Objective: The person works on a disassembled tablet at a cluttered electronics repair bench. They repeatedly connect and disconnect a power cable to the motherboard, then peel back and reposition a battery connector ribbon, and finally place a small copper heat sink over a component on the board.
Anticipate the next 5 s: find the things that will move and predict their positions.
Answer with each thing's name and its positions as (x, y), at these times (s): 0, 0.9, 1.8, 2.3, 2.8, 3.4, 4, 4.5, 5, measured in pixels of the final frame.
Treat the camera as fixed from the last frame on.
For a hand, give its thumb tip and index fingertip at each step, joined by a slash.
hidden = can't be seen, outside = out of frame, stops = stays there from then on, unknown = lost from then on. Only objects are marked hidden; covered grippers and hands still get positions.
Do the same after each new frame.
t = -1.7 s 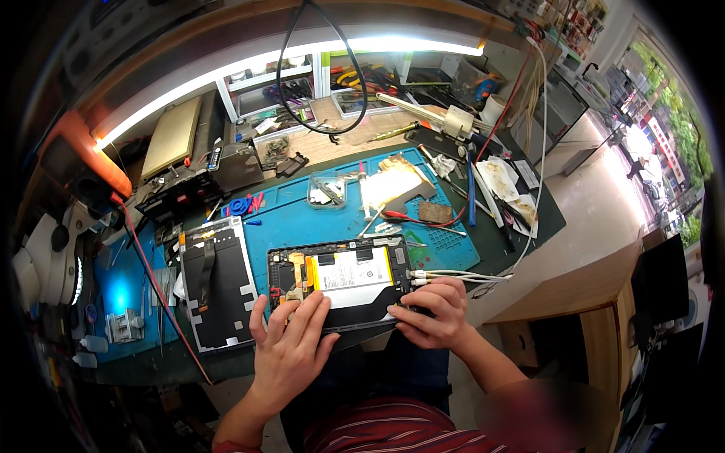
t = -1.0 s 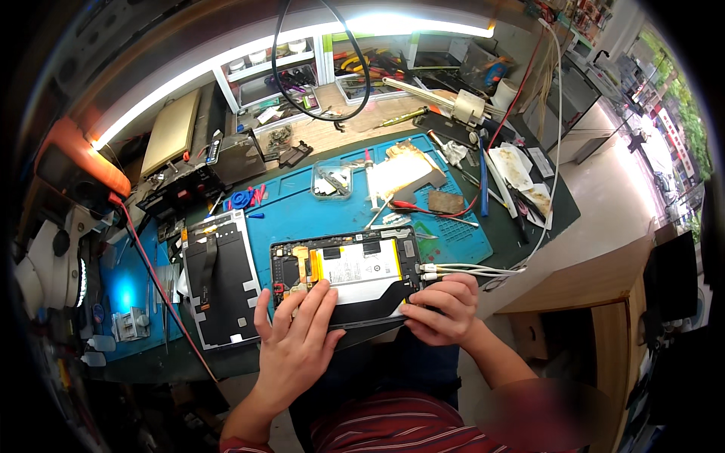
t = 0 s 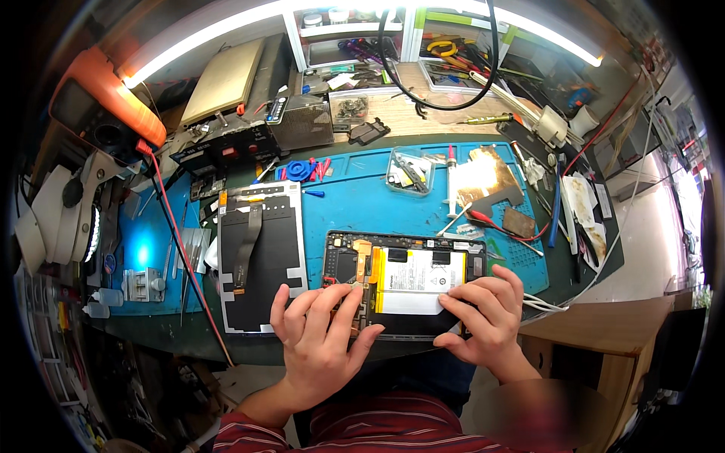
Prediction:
white multi-plug charging cable: (532, 302) (512, 304) (500, 295) (517, 265) (505, 271) stops
left hand: (376, 327)/(355, 293) (384, 319)/(355, 277) (386, 316)/(361, 275) unknown
right hand: (425, 339)/(449, 299) (489, 290)/(502, 264) (497, 295)/(492, 280) (518, 253)/(524, 227) (512, 256)/(517, 239) stops

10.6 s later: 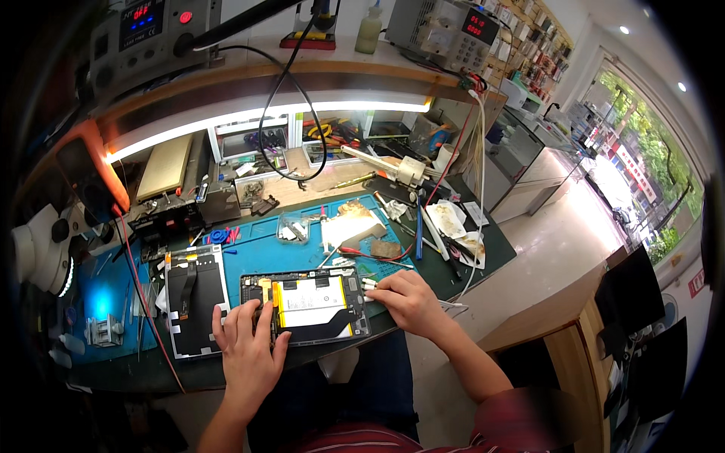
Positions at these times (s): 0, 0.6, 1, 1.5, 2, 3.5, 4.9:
white multi-plug charging cable: (373, 288) (375, 282) (374, 290) (380, 292) (378, 288) (393, 264) (392, 265)
left hand: (286, 337)/(265, 308) (285, 336)/(264, 308) (280, 339)/(263, 310) (289, 338)/(267, 308) (273, 337)/(265, 319) (266, 314)/(280, 282) (269, 306)/(277, 279)
right hand: (383, 301)/(371, 294) (385, 287)/(380, 276) (386, 281)/(381, 268) (390, 284)/(385, 275) (390, 299)/(380, 294) (402, 272)/(394, 262) (403, 274)/(397, 264)

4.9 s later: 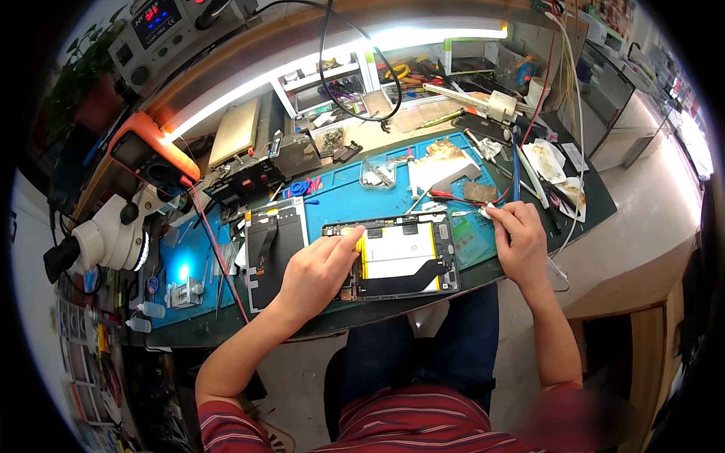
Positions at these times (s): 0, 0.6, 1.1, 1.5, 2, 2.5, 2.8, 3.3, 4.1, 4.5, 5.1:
small amber tape strip: (360, 242) (361, 241) (361, 241) (361, 240) (362, 239) (359, 239) (360, 239) (364, 236) (350, 217) stops
left hand: (354, 257)/(362, 228) (349, 250)/(368, 222) (342, 252)/(340, 204) (341, 250)/(335, 201) (343, 252)/(343, 203) (340, 245)/(335, 195) (340, 246)/(334, 197) (345, 246)/(356, 206) (347, 226)/(342, 198) (351, 222)/(351, 215) (355, 221)/(354, 211)

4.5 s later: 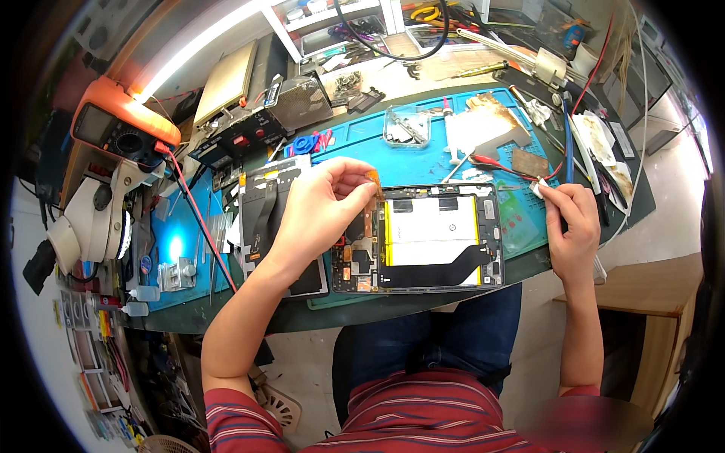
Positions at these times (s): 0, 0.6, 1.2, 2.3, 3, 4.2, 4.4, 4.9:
small amber tape strip: (374, 179) (376, 178) (384, 183) (393, 188) (388, 208) (372, 231) stops
left hand: (369, 187)/(369, 177) (375, 186)/(373, 173) (380, 191)/(368, 169) (386, 199)/(365, 172) (379, 217)/(378, 207) (371, 244)/(366, 229) (360, 250)/(352, 231) (380, 244)/(368, 239)
right hand: (551, 202)/(545, 187) (552, 201)/(545, 187) (513, 188)/(506, 164) (399, 185)/(395, 180) (394, 215)/(394, 202) (386, 231)/(386, 220) (384, 231)/(375, 219) (386, 229)/(381, 223)

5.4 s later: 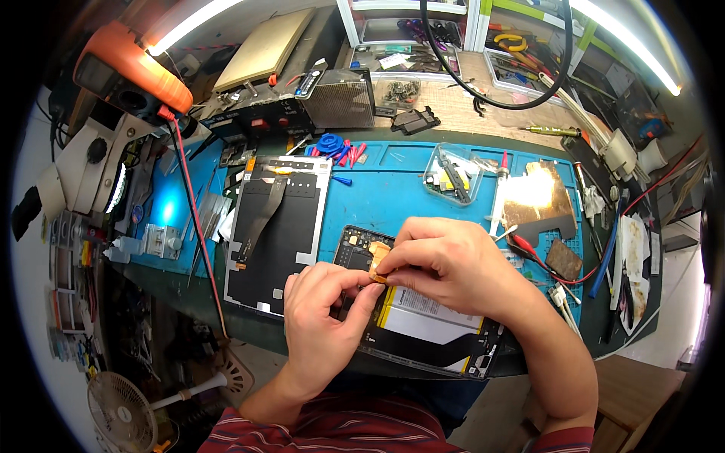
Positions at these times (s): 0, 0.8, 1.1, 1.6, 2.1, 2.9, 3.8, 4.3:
small amber tape strip: (378, 277) (382, 278) (387, 274) (389, 266) (397, 266) (400, 271) (401, 274) (398, 281)
left hand: (378, 285)/(368, 283) (380, 286)/(372, 283) (368, 295)/(364, 292) (341, 308)/(333, 306) (349, 316)/(342, 311) stops
right hand: (392, 281)/(389, 272) (397, 281)/(391, 271) (396, 277)/(393, 265) (398, 268)/(402, 264) (411, 270)/(403, 260) (419, 275)/(402, 259) (420, 272)/(401, 259) (418, 291)/(403, 266)

